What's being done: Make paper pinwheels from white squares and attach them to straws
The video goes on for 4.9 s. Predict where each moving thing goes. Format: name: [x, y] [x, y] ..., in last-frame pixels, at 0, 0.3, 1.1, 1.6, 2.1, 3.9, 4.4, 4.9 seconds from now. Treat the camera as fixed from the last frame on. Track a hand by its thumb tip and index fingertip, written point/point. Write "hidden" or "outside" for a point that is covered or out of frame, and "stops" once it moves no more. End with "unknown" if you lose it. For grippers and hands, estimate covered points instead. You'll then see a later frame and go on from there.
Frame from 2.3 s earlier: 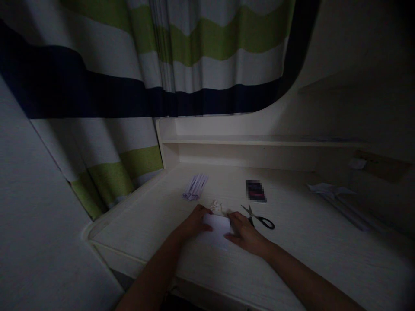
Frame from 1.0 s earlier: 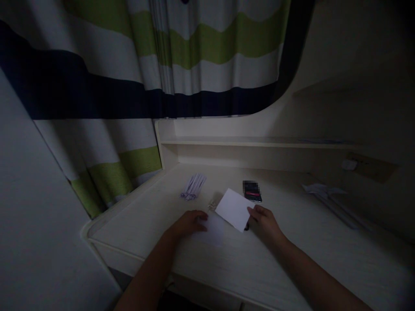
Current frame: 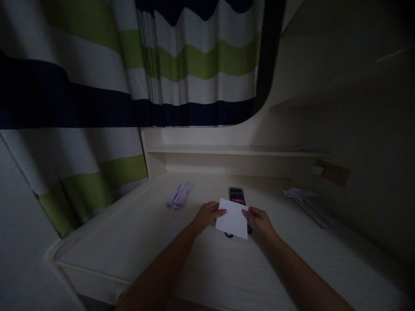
white paper square: [232, 219] [229, 219] [236, 228] [210, 199] [207, 201] [222, 204] [232, 205] [232, 201]
black-handled scissors: [237, 235] [237, 235] [233, 223] [231, 218] [233, 220] [239, 199] [245, 200] [245, 199]
left hand: [225, 211]/[225, 210] [225, 212]/[225, 212] [234, 233]/[234, 238] [215, 207]/[214, 207] [211, 205]/[211, 207] [223, 210]/[222, 213] [228, 216]/[228, 216] [228, 212]/[228, 216]
right hand: [242, 210]/[247, 218] [240, 210]/[241, 216] [240, 212]/[242, 218] [239, 223]/[240, 227] [243, 227]/[245, 228] [245, 205]/[243, 205] [244, 210]/[247, 203] [244, 209]/[248, 203]

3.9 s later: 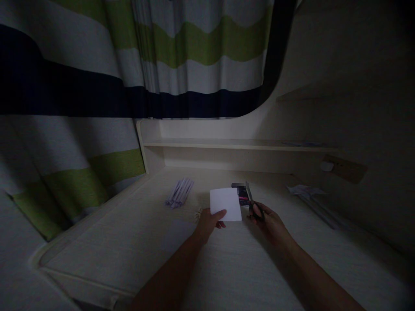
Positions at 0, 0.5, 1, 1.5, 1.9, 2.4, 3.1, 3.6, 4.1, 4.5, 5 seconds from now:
white paper square: [226, 204] [237, 206] [237, 201] [221, 196] [208, 192] [211, 195] stops
black-handled scissors: [252, 204] [258, 204] [259, 204] [250, 205] [230, 220] [226, 222] stops
left hand: [227, 211]/[226, 214] [232, 219]/[233, 217] [233, 214]/[233, 218] [226, 208]/[228, 213] [218, 204]/[218, 205] [221, 206]/[221, 208] stops
right hand: [253, 206]/[249, 206] [251, 211]/[254, 203] [251, 211]/[254, 203] [249, 208]/[247, 206] [236, 222]/[230, 220] [235, 225]/[229, 223] [235, 225]/[230, 222] [236, 225]/[231, 223] [235, 227]/[230, 223] stops

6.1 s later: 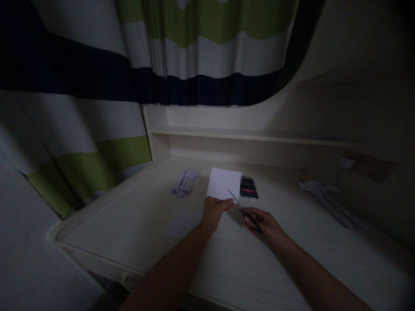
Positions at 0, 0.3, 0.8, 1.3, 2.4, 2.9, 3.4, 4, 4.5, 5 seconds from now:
left hand: [234, 199]/[233, 203] [234, 199]/[235, 202] [234, 199]/[234, 203] [234, 199]/[234, 201] [233, 199]/[233, 198] [234, 200]/[233, 197] [234, 200]/[233, 197] [235, 201]/[234, 198] [228, 193]/[231, 196] unknown

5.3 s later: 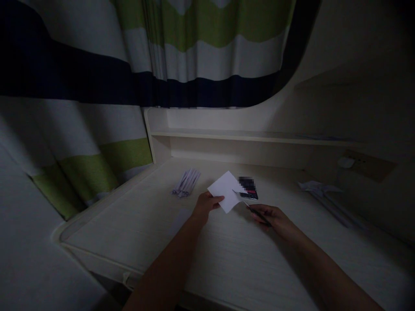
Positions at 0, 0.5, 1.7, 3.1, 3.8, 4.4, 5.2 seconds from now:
white paper square: [227, 191] [217, 186] [216, 182] [218, 183] [218, 184] stops
black-handled scissors: [252, 209] [257, 205] [243, 213] stops
left hand: [224, 197]/[224, 193] [218, 193]/[216, 198] [220, 192]/[219, 191] [228, 198]/[228, 196] [229, 198]/[229, 197] [230, 198]/[229, 198] [232, 200]/[231, 200]
right hand: [252, 213]/[247, 208] [256, 208]/[250, 204] [243, 217]/[238, 213] [243, 220]/[237, 215] stops

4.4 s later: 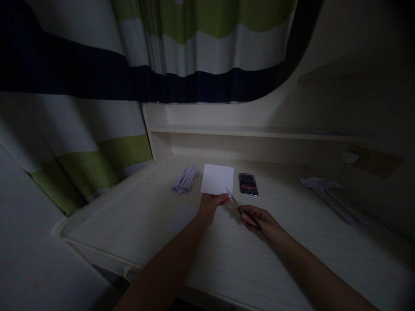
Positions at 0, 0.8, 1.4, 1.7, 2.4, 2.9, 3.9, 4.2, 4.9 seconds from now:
white paper square: [217, 180] [220, 182] [221, 182] [222, 183] [223, 184] [222, 184] [217, 182] [208, 179] [237, 196]
black-handled scissors: [242, 210] [242, 209] [242, 209] [241, 208] [241, 208] [242, 208] [245, 209] [249, 205] [260, 201]
left hand: [229, 194]/[228, 194] [231, 196]/[230, 196] [233, 198]/[231, 195] [233, 199]/[231, 195] [233, 199]/[230, 196] [230, 195]/[229, 193] [212, 185]/[211, 183] [205, 184]/[203, 181] [233, 202]/[233, 193]
right hand: [242, 215]/[237, 211] [241, 217]/[237, 211] [241, 217]/[238, 210] [241, 217]/[237, 210] [241, 217]/[238, 210] [241, 216]/[239, 210] [246, 217]/[242, 210] [247, 209]/[245, 205] [250, 205]/[254, 200]

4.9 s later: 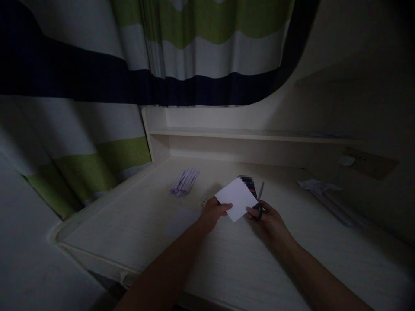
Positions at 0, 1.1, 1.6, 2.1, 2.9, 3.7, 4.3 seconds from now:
white paper square: [237, 199] [221, 187] [215, 183] [217, 184] [218, 184] stops
black-handled scissors: [259, 204] [252, 204] [241, 215] stops
left hand: [232, 205]/[232, 196] [230, 200]/[229, 201] [225, 195]/[225, 196] [226, 197]/[226, 197] stops
right hand: [249, 208]/[253, 203] [249, 206]/[246, 202] [240, 219]/[232, 215] stops

